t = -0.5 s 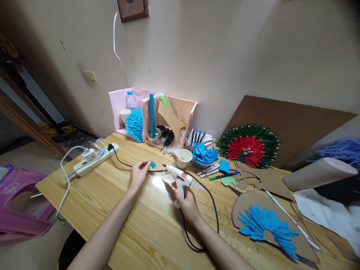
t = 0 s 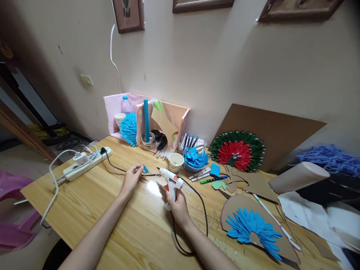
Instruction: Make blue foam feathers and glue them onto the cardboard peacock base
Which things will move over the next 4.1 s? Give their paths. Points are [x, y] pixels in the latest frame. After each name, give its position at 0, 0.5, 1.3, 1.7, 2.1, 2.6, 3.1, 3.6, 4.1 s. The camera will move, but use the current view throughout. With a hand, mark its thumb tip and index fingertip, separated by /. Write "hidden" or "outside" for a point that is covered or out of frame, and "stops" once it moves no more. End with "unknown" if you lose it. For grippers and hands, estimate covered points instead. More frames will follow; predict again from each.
small blue foam feather: [145, 170] [146, 170] [145, 169] [148, 168] [150, 171] [151, 173] stops
left hand: [145, 167]/[145, 170] [146, 168]/[145, 170] [146, 168]/[145, 169] [148, 170]/[143, 168] [149, 171]/[148, 170] [150, 172]/[150, 172] stops
right hand: [167, 191]/[165, 186] [168, 190]/[166, 185] [168, 189]/[167, 185] [168, 190]/[167, 187] [165, 192]/[163, 190] [165, 193]/[163, 195] stops

